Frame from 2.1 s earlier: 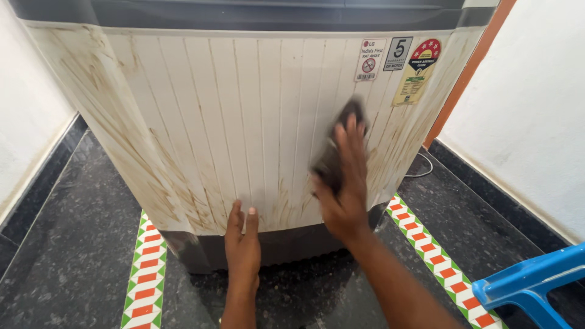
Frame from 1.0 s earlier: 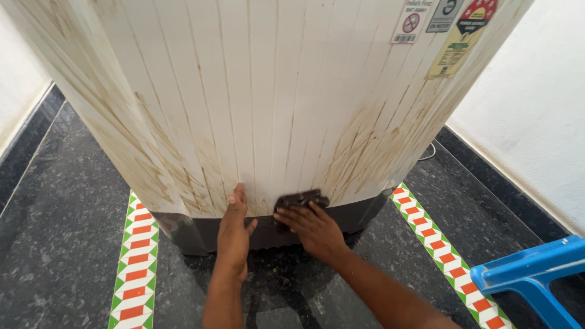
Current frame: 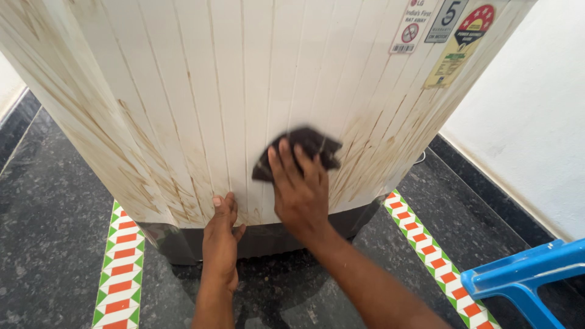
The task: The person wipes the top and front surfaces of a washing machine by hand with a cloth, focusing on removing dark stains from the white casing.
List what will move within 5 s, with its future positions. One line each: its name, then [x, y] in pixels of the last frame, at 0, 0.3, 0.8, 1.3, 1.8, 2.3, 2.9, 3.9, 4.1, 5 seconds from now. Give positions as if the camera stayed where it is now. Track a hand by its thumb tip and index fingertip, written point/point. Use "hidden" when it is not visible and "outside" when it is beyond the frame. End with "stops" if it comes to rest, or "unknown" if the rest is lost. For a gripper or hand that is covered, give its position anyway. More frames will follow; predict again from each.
dark checked cloth: [300, 154] [289, 204] [282, 292] [260, 272] [225, 242] [309, 228] [312, 263] [247, 238] [219, 242] [344, 222]
left hand: [216, 198]/[230, 197] [217, 197]/[231, 195] [223, 201]/[232, 198] [254, 250]/[246, 251] [262, 232]/[235, 226] [310, 239]/[313, 226] [266, 266]/[269, 256] [231, 266]/[234, 259] [229, 268]/[229, 259] [237, 258]/[240, 252]
right hand: [276, 176]/[272, 151] [274, 226]/[269, 203] [287, 270]/[283, 269] [295, 248]/[295, 243] [326, 254]/[320, 252] [314, 229]/[308, 225] [327, 264]/[328, 259] [253, 235]/[254, 231] [221, 243]/[223, 245] [350, 214]/[348, 210]

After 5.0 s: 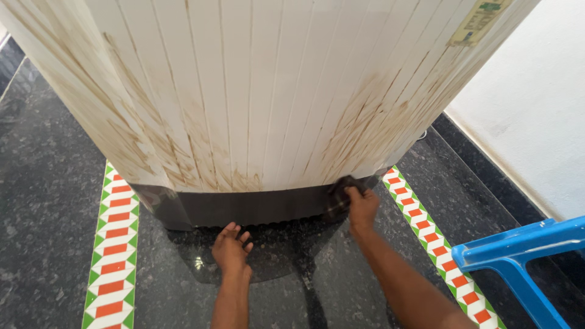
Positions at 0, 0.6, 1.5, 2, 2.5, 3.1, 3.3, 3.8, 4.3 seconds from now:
dark checked cloth: [342, 196] [249, 210] [344, 95] [306, 203] [310, 256] [315, 219] [301, 218] [301, 211] [336, 107]
left hand: [232, 229]/[235, 223] [231, 229]/[236, 222] [276, 210]/[254, 201] [280, 212]/[255, 201] [319, 244]/[310, 237] [303, 217]/[296, 206] [293, 205]/[285, 197] [294, 202]/[284, 194] [270, 192]/[286, 189]
right hand: [349, 188]/[347, 184] [253, 203]/[252, 200] [317, 137]/[331, 97] [298, 231]/[289, 207] [304, 239]/[299, 231] [320, 206]/[324, 203] [305, 217]/[308, 208] [307, 214]/[313, 203] [342, 114]/[352, 87]

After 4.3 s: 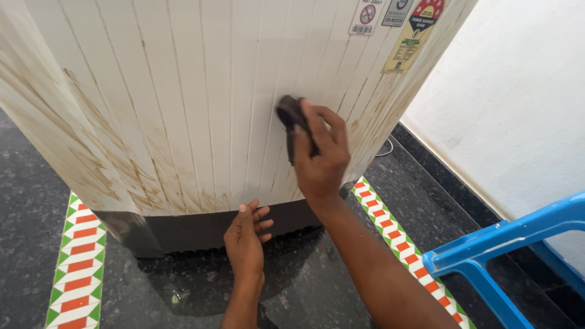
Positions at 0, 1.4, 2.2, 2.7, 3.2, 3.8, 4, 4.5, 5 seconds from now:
dark checked cloth: [294, 124] [282, 162] [272, 171] [260, 183] [282, 196] outside [321, 52] [298, 168] [285, 229]
left hand: [243, 205]/[260, 202] [222, 210]/[242, 208] [225, 213]/[244, 211] [227, 215]/[245, 215] [231, 217]/[247, 217] [249, 205]/[264, 206] [244, 203]/[259, 201] [246, 208]/[256, 205] [282, 211]/[281, 221]
right hand: [301, 130]/[307, 107] [278, 159]/[287, 153] [268, 165]/[281, 163] [257, 182]/[266, 171] [277, 194]/[286, 189] outside [318, 54]/[327, 44] [294, 172]/[300, 167] [286, 221]/[281, 218]

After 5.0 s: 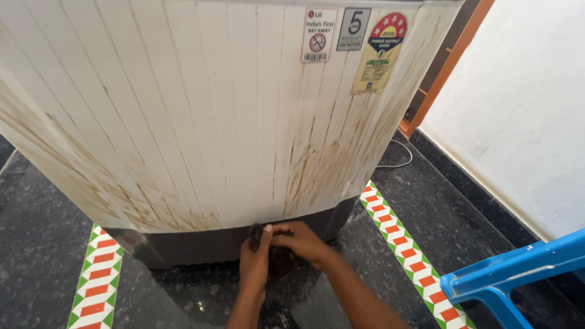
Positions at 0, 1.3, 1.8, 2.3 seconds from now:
dark checked cloth: [271, 247] [316, 148] [298, 184] [302, 175]
left hand: [267, 228]/[269, 238] [249, 12]/outside unknown
right hand: [271, 239]/[269, 234] [288, 159]/[292, 153] [278, 190]/[281, 190] [281, 178]/[283, 173]

